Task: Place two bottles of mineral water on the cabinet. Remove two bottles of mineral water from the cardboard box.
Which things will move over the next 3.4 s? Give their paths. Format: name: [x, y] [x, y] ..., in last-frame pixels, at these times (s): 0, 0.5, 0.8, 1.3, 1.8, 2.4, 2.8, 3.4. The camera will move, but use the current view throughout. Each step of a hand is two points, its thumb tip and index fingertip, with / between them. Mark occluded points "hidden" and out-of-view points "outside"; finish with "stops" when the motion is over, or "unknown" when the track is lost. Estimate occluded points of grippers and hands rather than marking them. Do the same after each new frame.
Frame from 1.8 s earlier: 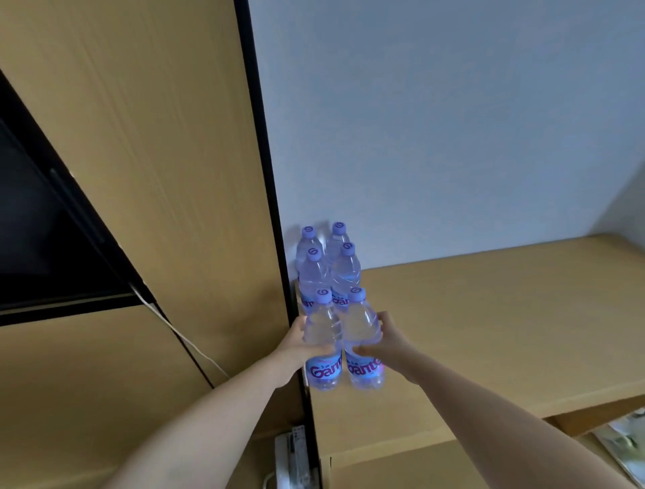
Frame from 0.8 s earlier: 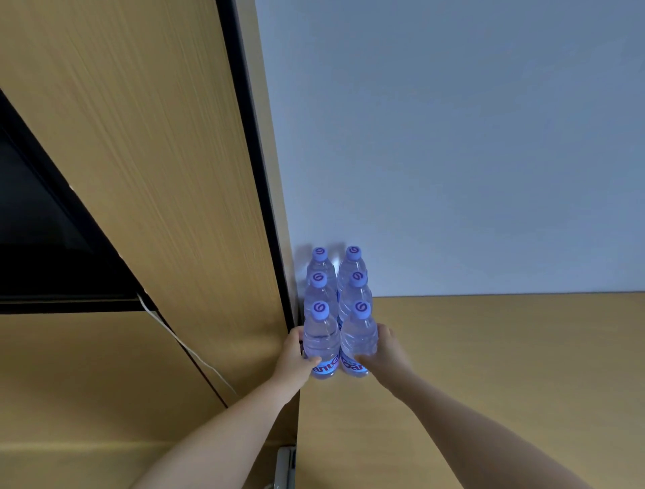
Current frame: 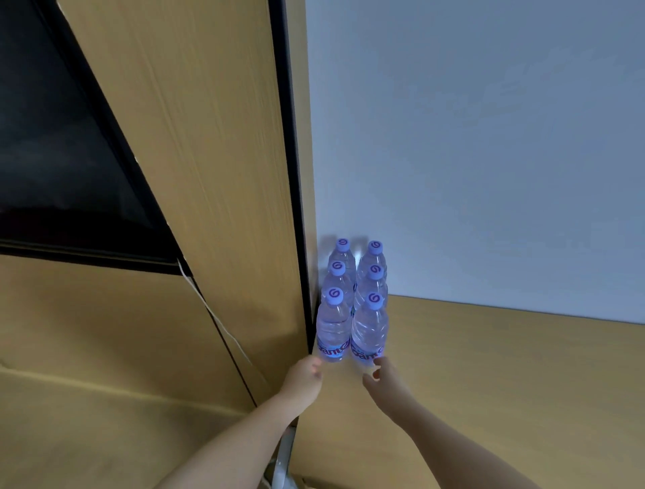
left hand: [315, 369]/[319, 359] [270, 434]/[273, 445] [181, 483]/[185, 479] outside outside outside outside outside
right hand: [365, 376]/[372, 360] [307, 413]/[310, 399] [230, 441]/[232, 425] outside outside outside outside outside

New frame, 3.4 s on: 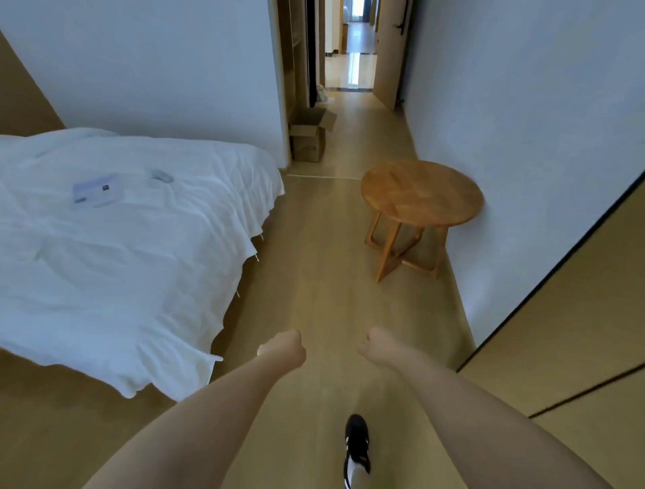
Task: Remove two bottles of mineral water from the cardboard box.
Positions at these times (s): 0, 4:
left hand: [293, 346]/[295, 346] [325, 75]/[324, 78]
right hand: [356, 345]/[368, 355] [339, 74]/[340, 77]

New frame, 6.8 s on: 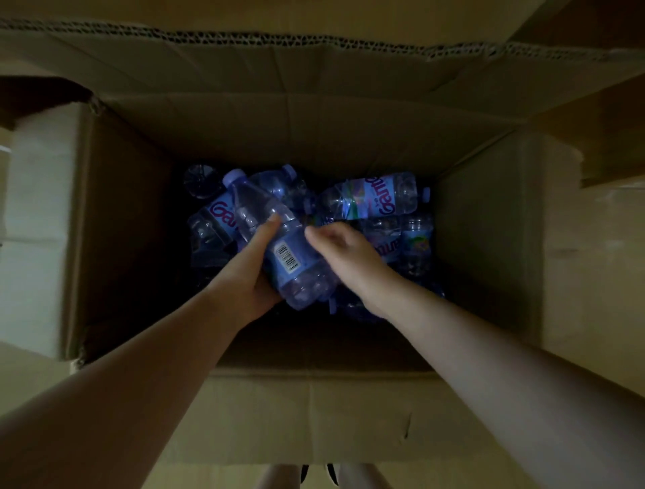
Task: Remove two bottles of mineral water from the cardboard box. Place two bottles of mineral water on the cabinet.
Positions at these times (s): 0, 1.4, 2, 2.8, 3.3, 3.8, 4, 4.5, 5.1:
clear water bottle with purple cap: [279, 242] [281, 252] [285, 255] [180, 328] hidden hidden hidden hidden hidden
clear water bottle with purple cap: [369, 197] [369, 195] [369, 201] [381, 266] hidden hidden hidden hidden hidden
left hand: [285, 216]/[304, 233] [305, 236]/[282, 248] [311, 248]/[291, 246] [263, 284]/[204, 265] unknown
right hand: [301, 227]/[306, 236] [350, 218]/[350, 186] [357, 229]/[346, 178] [343, 255]/[411, 253] unknown

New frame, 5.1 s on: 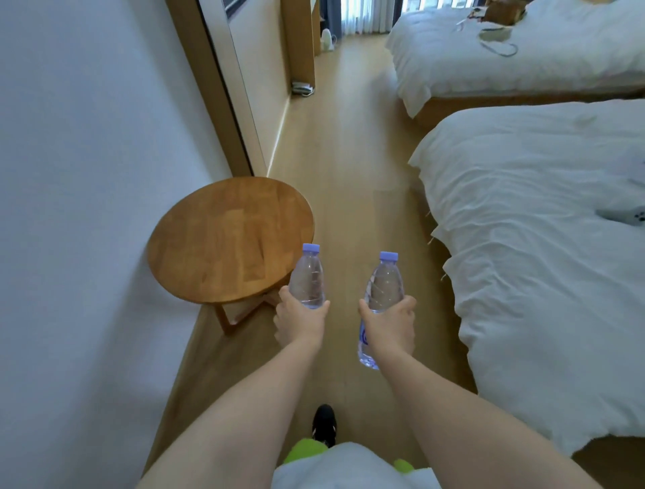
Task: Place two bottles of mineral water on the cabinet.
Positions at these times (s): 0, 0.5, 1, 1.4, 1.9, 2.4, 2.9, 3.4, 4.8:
clear water bottle with purple cap: [306, 293] [323, 182] [344, 110] [340, 87] [344, 49] [348, 19] [344, 9] outside outside
clear water bottle with purple cap: [381, 309] [371, 187] [387, 107] [373, 78] [369, 41] [370, 16] [363, 4] outside outside
left hand: [327, 298]/[290, 288] [338, 186]/[306, 178] [357, 111]/[332, 112] [351, 86]/[331, 91] [353, 50]/[336, 52] [357, 20]/[341, 23] [352, 9]/[339, 12] outside outside
right hand: [362, 298]/[396, 301] [357, 182]/[386, 186] [374, 106]/[396, 107] [363, 77]/[381, 80] [362, 40]/[375, 45] [363, 17]/[373, 21] [357, 4]/[367, 8] outside outside

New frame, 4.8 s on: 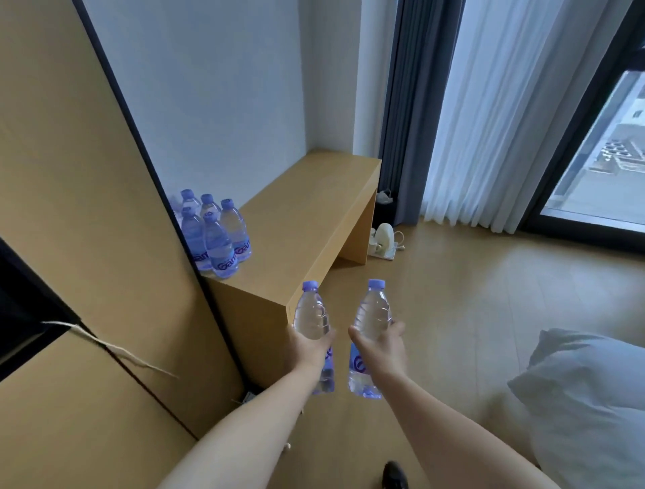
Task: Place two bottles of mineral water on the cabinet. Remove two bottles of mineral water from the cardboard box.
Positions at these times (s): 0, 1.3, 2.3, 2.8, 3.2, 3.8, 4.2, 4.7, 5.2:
clear water bottle with purple cap: [313, 335] [251, 251] [243, 247] [244, 248] [245, 248] [245, 248] hidden hidden hidden
clear water bottle with purple cap: [370, 338] [271, 234] [258, 230] [259, 233] [260, 233] [260, 233] hidden hidden hidden
left hand: [336, 327]/[305, 328] [265, 250]/[244, 247] [255, 245]/[237, 245] [254, 247]/[244, 247] [263, 283]/[263, 286] [280, 394]/[278, 403] outside outside unknown
right hand: [350, 324]/[381, 328] [267, 242]/[265, 230] [258, 242]/[253, 228] [263, 245]/[263, 237] [281, 248]/[287, 238] [255, 316]/[251, 319] [220, 488]/[222, 476] outside unknown

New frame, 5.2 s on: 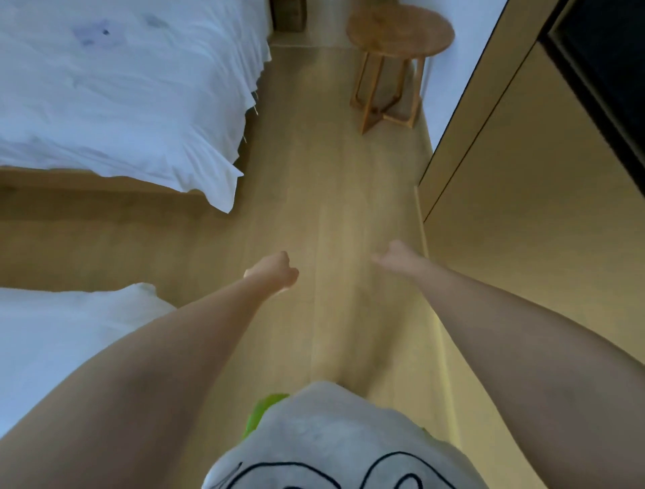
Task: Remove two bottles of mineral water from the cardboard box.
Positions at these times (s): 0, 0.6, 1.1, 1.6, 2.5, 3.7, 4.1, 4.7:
left hand: [288, 266]/[283, 261] [283, 128]/[279, 130] [311, 57]/[300, 63] [325, 3]/[317, 8] outside outside unknown
right hand: [369, 253]/[387, 252] [347, 114]/[358, 125] [356, 49]/[364, 60] outside/[369, 4] outside unknown

